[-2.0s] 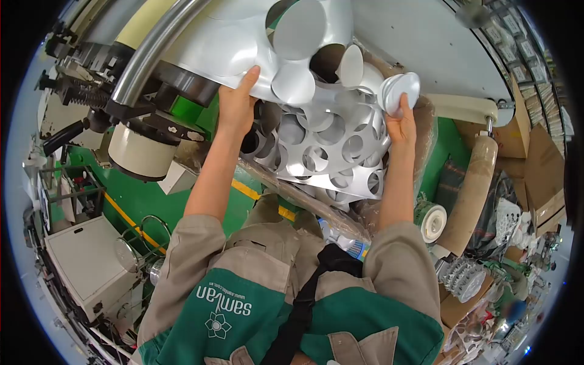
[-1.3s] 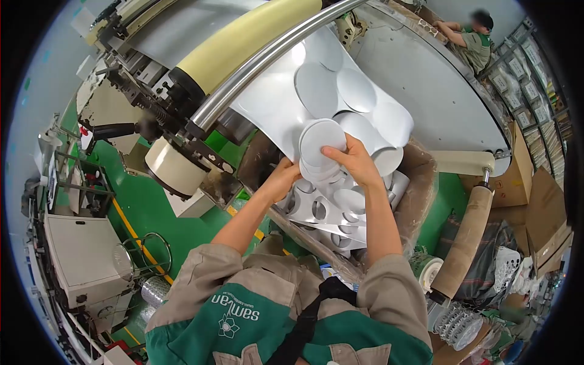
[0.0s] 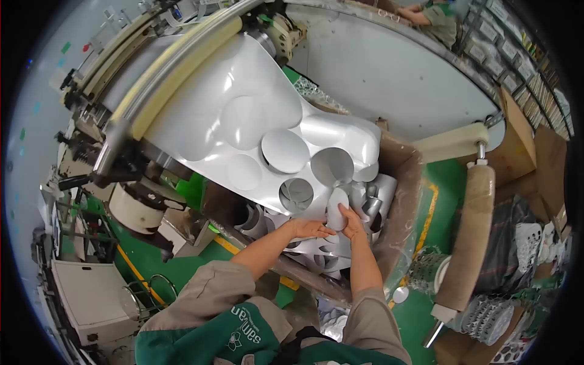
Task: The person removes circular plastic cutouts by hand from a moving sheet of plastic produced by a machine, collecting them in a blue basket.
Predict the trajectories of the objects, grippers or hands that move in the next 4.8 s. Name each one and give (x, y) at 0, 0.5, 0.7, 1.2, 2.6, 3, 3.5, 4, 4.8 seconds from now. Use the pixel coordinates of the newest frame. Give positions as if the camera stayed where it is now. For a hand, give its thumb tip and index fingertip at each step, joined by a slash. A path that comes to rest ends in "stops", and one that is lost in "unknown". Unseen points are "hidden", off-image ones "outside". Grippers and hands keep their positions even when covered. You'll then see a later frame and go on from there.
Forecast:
silver plastic sheet with circular cutouts: (260, 141) (256, 144) (243, 135) (234, 138) (213, 136) (220, 123) (212, 125) (208, 122) (208, 132)
stack of silver plastic discs: (338, 209) (373, 235) (369, 228) (330, 198) (299, 200) (342, 198) (367, 189) (363, 186) (277, 151)
left hand: (322, 208)/(335, 216) (284, 220)/(285, 214) (247, 194)/(237, 194) (258, 198)/(257, 191) (251, 194)/(260, 189) (270, 206)/(274, 201) (240, 177)/(250, 179) (228, 168)/(239, 167) (219, 168)/(243, 167)
right hand: (341, 205)/(336, 201) (373, 240)/(375, 230) (366, 234)/(365, 225) (328, 203)/(330, 193) (300, 209)/(300, 201) (341, 210)/(343, 198) (365, 196)/(360, 185) (357, 190)/(357, 178) (287, 165)/(291, 152)

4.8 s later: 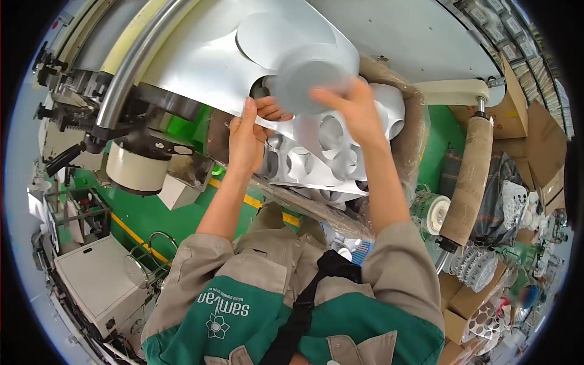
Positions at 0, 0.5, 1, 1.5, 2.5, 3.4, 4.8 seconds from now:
silver plastic sheet with circular cutouts: (242, 59) (257, 79) (250, 76) (240, 67) (275, 76) stops
stack of silver plastic discs: (312, 80) (349, 192) (379, 184) (372, 128) (384, 175) (373, 208) (346, 306)
left hand: (243, 100)/(268, 98) (313, 191)/(312, 165) (331, 123)/(328, 103) (332, 145)/(343, 121) (352, 186)/(351, 166) (336, 259)/(341, 216) (320, 283)/(324, 275)
right hand: (326, 95)/(325, 83) (353, 186)/(354, 178) (382, 188)/(379, 182) (381, 134)/(374, 129) (387, 180)/(386, 170) (378, 215)/(374, 198) (347, 309)/(354, 305)

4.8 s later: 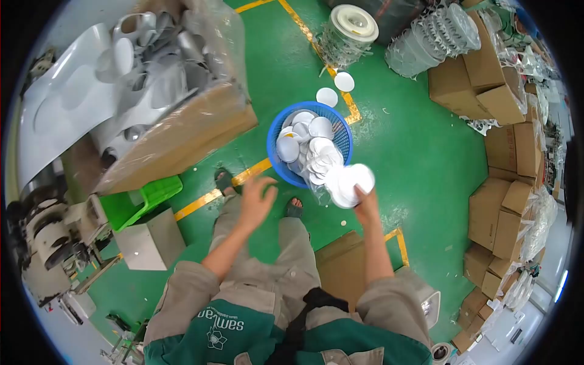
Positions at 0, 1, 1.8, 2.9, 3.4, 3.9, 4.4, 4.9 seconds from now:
silver plastic sheet with circular cutouts: (64, 96) (64, 96) (64, 96) (63, 104) (55, 118) (51, 118) (36, 115) (55, 113)
stack of silver plastic discs: (350, 184) (293, 175) hidden hidden hidden hidden hidden hidden
stack of silver plastic discs: hidden hidden hidden (96, 98) (44, 77) (63, 75) (61, 72) (104, 13)
left hand: (268, 189)/(261, 176) (137, 176)/(135, 171) unknown
right hand: (355, 186)/(361, 175) (302, 163)/(303, 161) (143, 77)/(154, 55) (94, 94)/(99, 88) (46, 73)/(46, 67) (61, 70)/(62, 73) (60, 74)/(60, 68) (102, 10)/(107, 9)

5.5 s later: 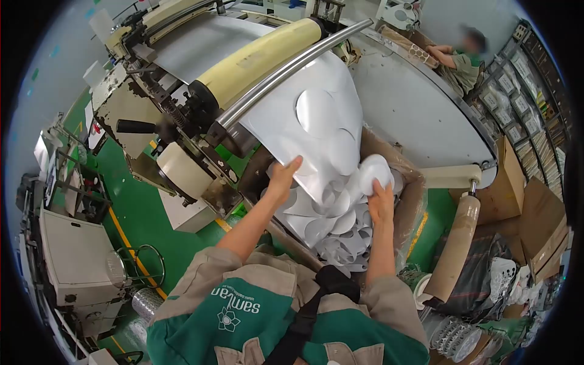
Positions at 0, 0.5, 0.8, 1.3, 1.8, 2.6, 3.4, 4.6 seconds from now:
silver plastic sheet with circular cutouts: (310, 123) (297, 108) (296, 94) (307, 99) (307, 127) (284, 108) (296, 117) (319, 125)
stack of silver plastic discs: (374, 175) (324, 128) (340, 129) (384, 110) (387, 151) (415, 250) hidden hidden
left hand: (300, 159)/(303, 158) (267, 130)/(273, 127) (260, 125)/(268, 124) (269, 120)/(269, 115) (290, 166)/(297, 166) (271, 144)/(274, 144) (298, 174)/(298, 172) (299, 159)/(305, 157)
right hand: (372, 181)/(375, 169) (328, 134)/(327, 121) (338, 130)/(342, 122) (391, 116)/(391, 110) (378, 154)/(377, 146) (418, 251)/(417, 248) (330, 188)/(332, 181) (337, 162)/(337, 156)

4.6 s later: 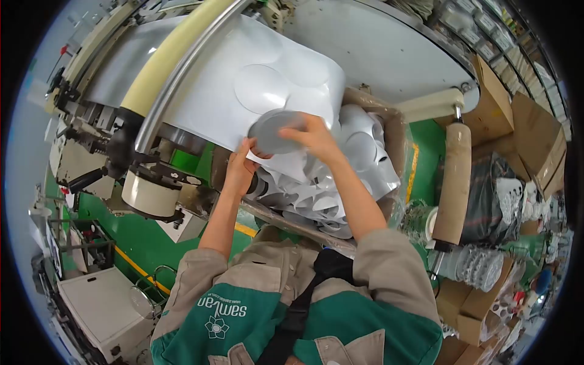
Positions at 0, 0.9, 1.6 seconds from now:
silver plastic sheet with circular cutouts: (260, 96) (261, 88) (270, 114)
stack of silver plastic discs: (276, 131) (239, 91) (365, 200)
left hand: (249, 140)/(257, 134) (205, 122)/(208, 112) (374, 179)/(357, 173)
right hand: (291, 129)/(290, 122) (257, 96)/(253, 92) (365, 199)/(368, 187)

